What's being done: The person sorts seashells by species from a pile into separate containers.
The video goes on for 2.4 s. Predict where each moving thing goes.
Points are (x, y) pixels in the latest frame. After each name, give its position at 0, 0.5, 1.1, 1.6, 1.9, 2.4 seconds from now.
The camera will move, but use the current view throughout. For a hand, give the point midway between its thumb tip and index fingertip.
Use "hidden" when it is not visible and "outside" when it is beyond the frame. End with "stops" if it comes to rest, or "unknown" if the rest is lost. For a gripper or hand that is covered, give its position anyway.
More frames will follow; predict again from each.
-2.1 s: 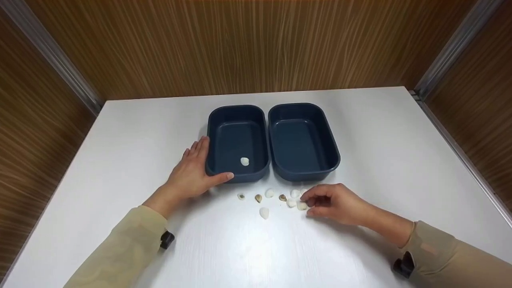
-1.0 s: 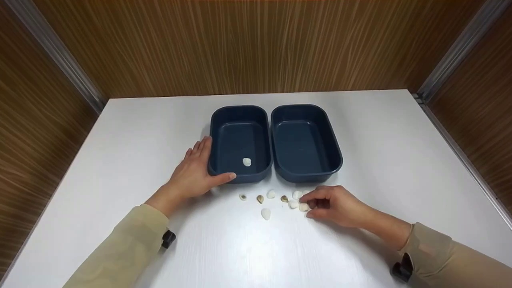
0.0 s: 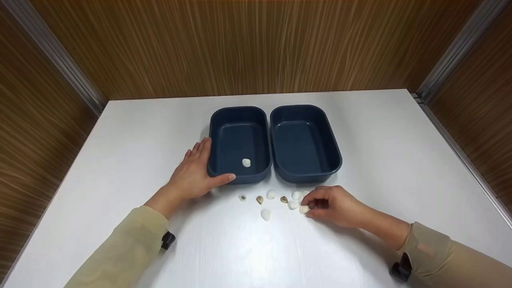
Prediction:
cream seashell: (304, 209) (305, 209) (306, 210) (306, 202) (301, 186) (284, 155)
right hand: (309, 209) (310, 209) (311, 210) (312, 201) (307, 185) (293, 157)

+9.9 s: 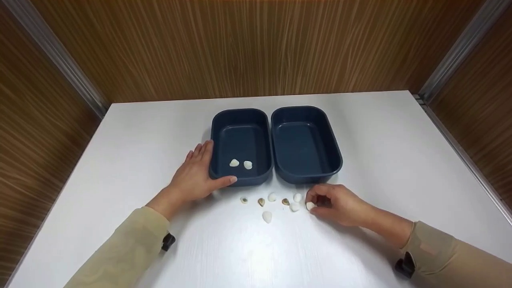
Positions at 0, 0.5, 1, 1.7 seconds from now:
off-white seashell: hidden (309, 206) (311, 208) (303, 180)

